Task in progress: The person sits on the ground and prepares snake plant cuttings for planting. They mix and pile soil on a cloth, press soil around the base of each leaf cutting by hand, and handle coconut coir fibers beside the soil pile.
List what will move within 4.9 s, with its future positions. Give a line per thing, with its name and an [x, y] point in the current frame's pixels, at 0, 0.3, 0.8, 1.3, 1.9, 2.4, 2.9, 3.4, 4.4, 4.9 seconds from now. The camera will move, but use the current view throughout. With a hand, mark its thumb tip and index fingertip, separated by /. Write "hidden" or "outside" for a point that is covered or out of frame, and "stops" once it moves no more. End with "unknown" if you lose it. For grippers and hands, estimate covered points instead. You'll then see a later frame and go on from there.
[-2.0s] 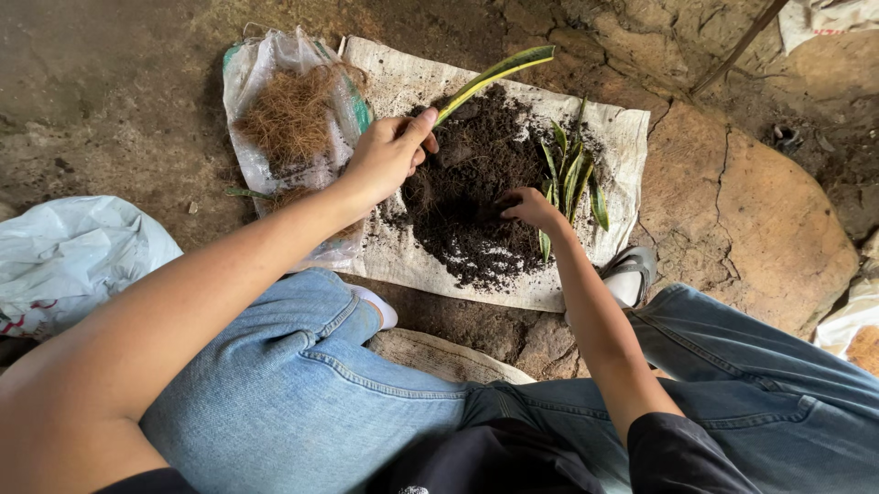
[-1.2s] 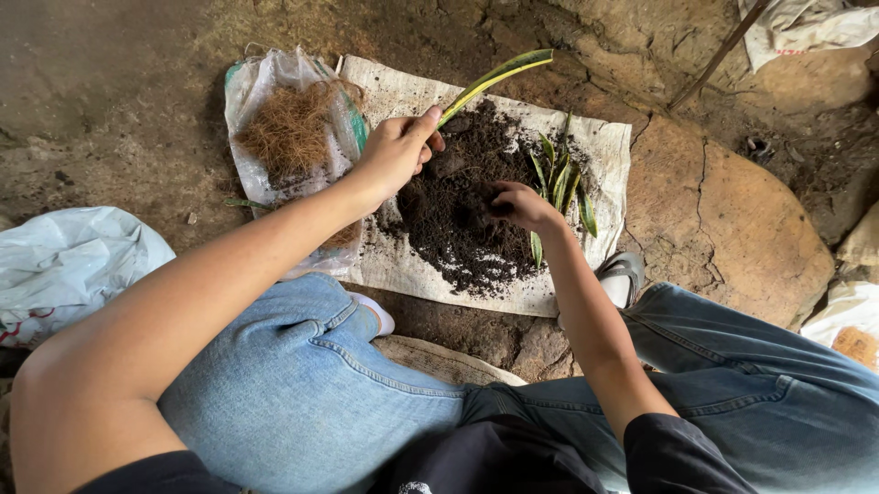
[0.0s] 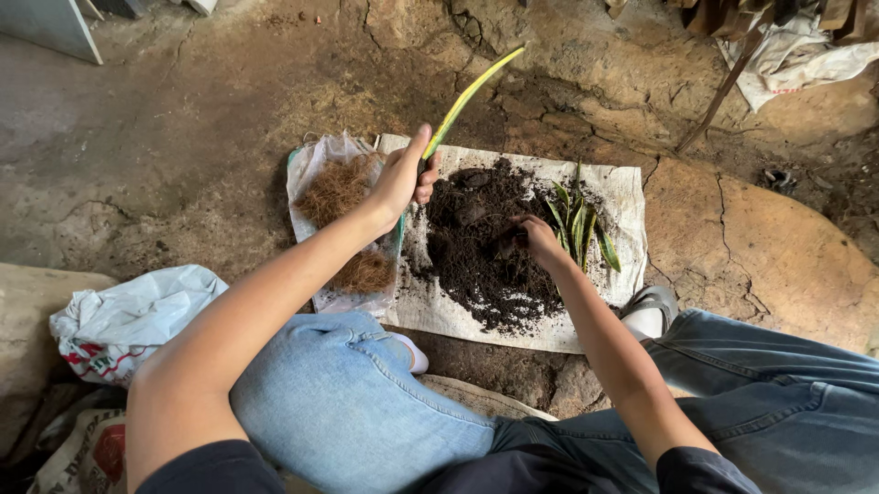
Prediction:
yellow-edged snake plant cutting: [460, 100] [463, 120] [490, 158] [477, 151] [479, 152] [480, 152] [472, 131] [472, 40] [515, 69] [531, 71]
handful of dark soil: hidden hidden hidden hidden hidden [495, 264] [494, 220] [536, 129] [549, 136] [513, 169]
left hand: [428, 132]/[432, 174] [432, 161]/[427, 188] [459, 195]/[447, 213] [452, 187]/[438, 207] [456, 186]/[447, 205] [456, 186]/[446, 206] [441, 144]/[439, 185] [447, 70]/[464, 113] [490, 113]/[500, 140] [502, 117]/[523, 149]
right hand: [515, 215]/[503, 213] [500, 230]/[502, 221] [499, 291]/[488, 274] [484, 264]/[475, 249] [488, 249]/[488, 243] [481, 248]/[480, 255] [494, 201]/[473, 205] [528, 136]/[525, 123] [530, 146]/[533, 127] [521, 174]/[510, 158]

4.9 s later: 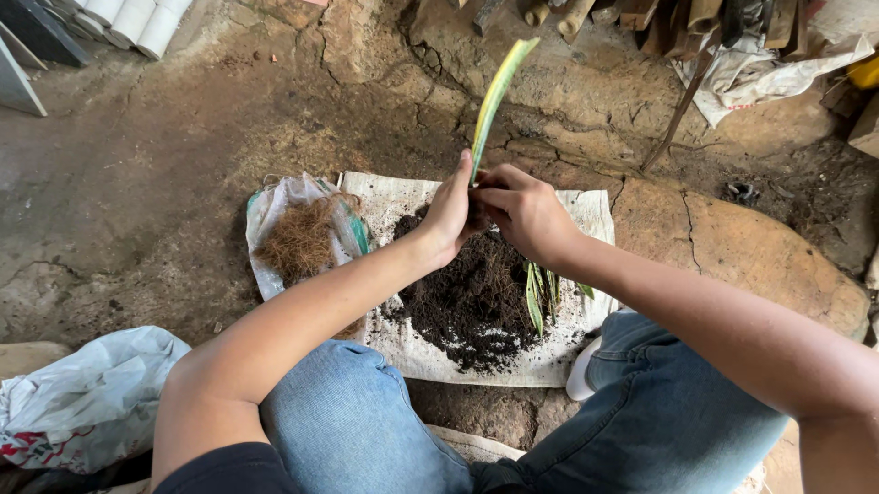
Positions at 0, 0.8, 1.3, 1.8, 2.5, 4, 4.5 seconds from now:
yellow-edged snake plant cutting: [488, 113] [487, 108] [494, 107] [486, 86] outside [445, 187] [439, 178]
left hand: [464, 158]/[489, 187] [454, 144]/[469, 183] [457, 149]/[472, 186] [448, 135]/[451, 183] [449, 24]/[470, 77] [464, 210]/[480, 204] [463, 206]/[476, 207]
right hand: [488, 213]/[476, 199] [485, 195]/[480, 178] [471, 197]/[465, 185] [474, 198]/[489, 138] [508, 169]/[508, 155] [494, 234]/[475, 226] [492, 252]/[484, 243]

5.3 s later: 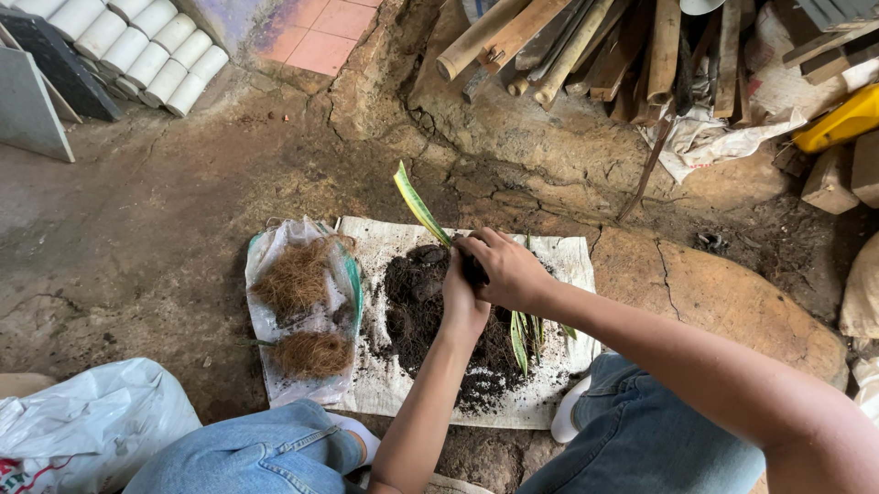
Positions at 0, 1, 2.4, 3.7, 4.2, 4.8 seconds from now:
left hand: [453, 249]/[478, 241] [471, 248]/[473, 235] [465, 240]/[468, 232] [474, 247]/[470, 227] [432, 238]/[454, 246] [446, 244]/[466, 248]
right hand: [479, 283]/[460, 236] [488, 259]/[480, 246] [479, 261]/[479, 246] [504, 233]/[511, 228] [491, 271]/[488, 256] [484, 281]/[475, 262]

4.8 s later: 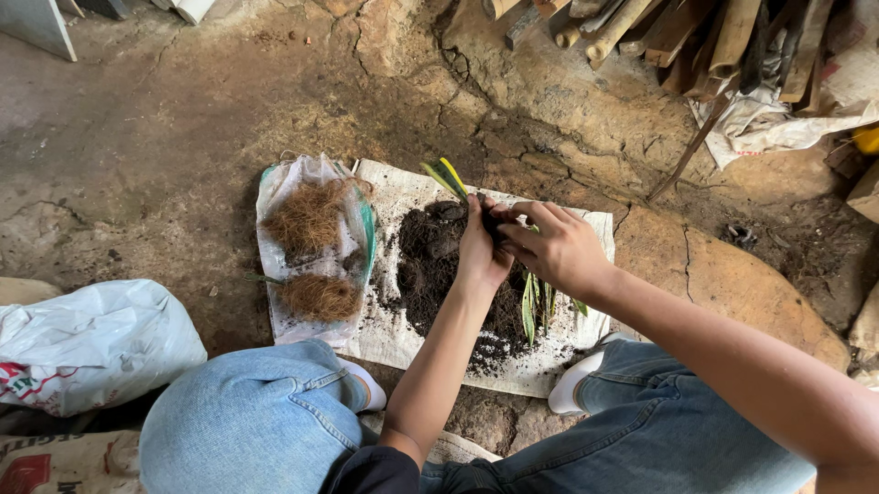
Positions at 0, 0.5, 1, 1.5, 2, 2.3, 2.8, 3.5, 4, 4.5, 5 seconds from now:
yellow-edged snake plant cutting: [455, 185] [473, 191] [446, 187] [457, 175] [467, 182] [464, 198] [473, 194] [466, 184] [485, 173] [523, 184] [529, 260]
left hand: [467, 202]/[489, 210] [486, 210]/[500, 214] [460, 198]/[476, 222] [491, 210]/[507, 224] [496, 209]/[503, 192] [481, 213]/[499, 224] [486, 209]/[502, 216] [488, 203]/[506, 199] [485, 212]/[498, 234] [519, 214]/[521, 236] [507, 240]/[483, 226]
right hand: [507, 249]/[501, 228] [514, 254]/[505, 240] [510, 251]/[504, 228] [533, 236]/[532, 214] [525, 241]/[525, 227] [517, 263]/[515, 236] [514, 263]/[507, 239] [506, 254]/[504, 229] [536, 286]/[547, 252] [507, 229]/[490, 232] [503, 253]/[486, 255]

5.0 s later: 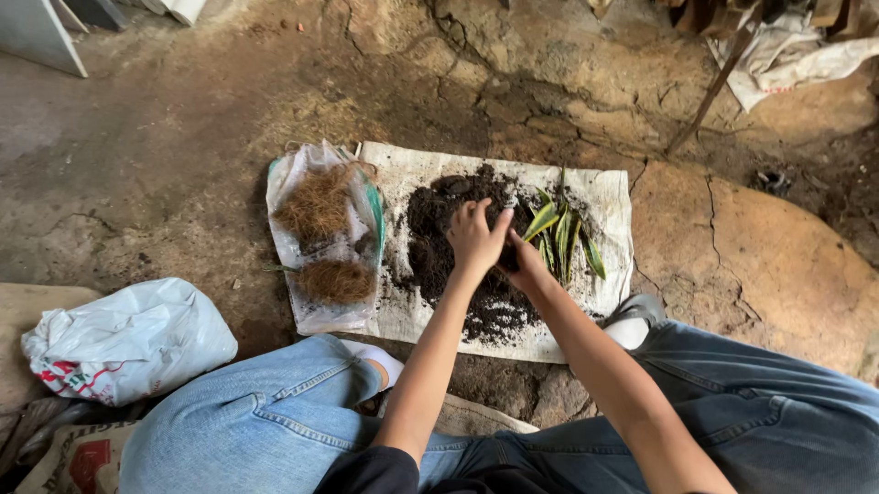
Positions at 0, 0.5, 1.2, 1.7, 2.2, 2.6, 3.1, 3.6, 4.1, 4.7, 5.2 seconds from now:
yellow-edged snake plant cutting: [537, 226] [516, 198] [430, 204] [414, 166] [423, 168] [427, 167] [453, 204] [451, 219] [448, 193] [445, 182] [441, 160]
handful of dark soil: hidden hidden hidden [471, 330] [505, 207] [535, 174] [512, 168] [493, 201] hidden hidden hidden
left hand: [512, 208]/[487, 197] [506, 222]/[504, 232] [448, 216]/[458, 227] [444, 187]/[449, 179] [453, 188]/[454, 165] [467, 174]/[468, 161] [474, 189]/[494, 181] [475, 196]/[491, 192] [470, 198]/[482, 200] [451, 185]/[472, 193] [459, 173]/[470, 162]
right hand: [510, 222]/[493, 226] [513, 215]/[507, 238] [476, 308]/[481, 290] [483, 328]/[471, 310] [490, 207]/[486, 198] [552, 173]/[535, 166] [520, 173]/[499, 157] [507, 199]/[488, 186] [492, 209]/[475, 204] [490, 219]/[488, 212] [500, 203]/[499, 180]

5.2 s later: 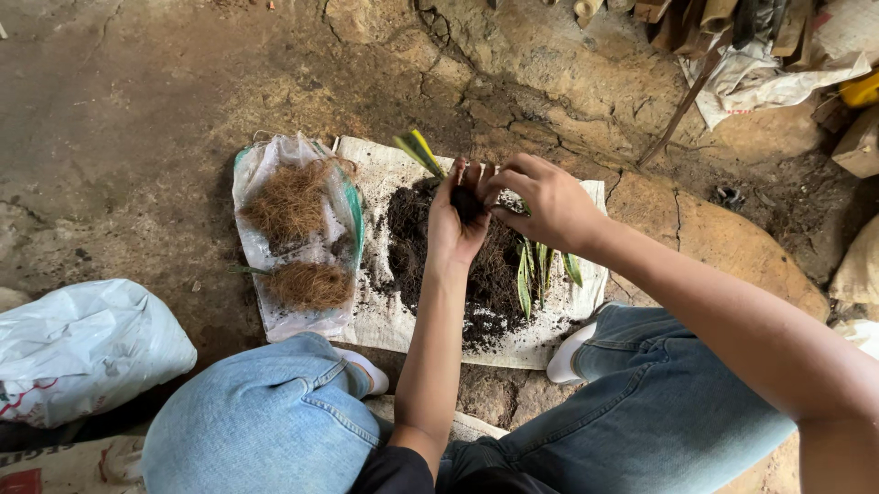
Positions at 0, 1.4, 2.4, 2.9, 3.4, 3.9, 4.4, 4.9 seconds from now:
yellow-edged snake plant cutting: [433, 165] [423, 190] [409, 188] [414, 186] [424, 165] [411, 156] [410, 177] [404, 184]
left hand: [450, 179]/[463, 169] [450, 186]/[479, 188] [437, 186]/[455, 177] [438, 189]/[451, 184] [451, 186]/[468, 177] [415, 185]/[454, 195] [430, 182]/[461, 194] [447, 180]/[467, 169]
right hand: [495, 215]/[495, 190] [478, 233]/[468, 194] [483, 228]/[460, 212] [481, 233]/[469, 216] [486, 230]/[468, 218] [510, 206]/[505, 187] [496, 217]/[491, 193] [482, 228]/[481, 188]

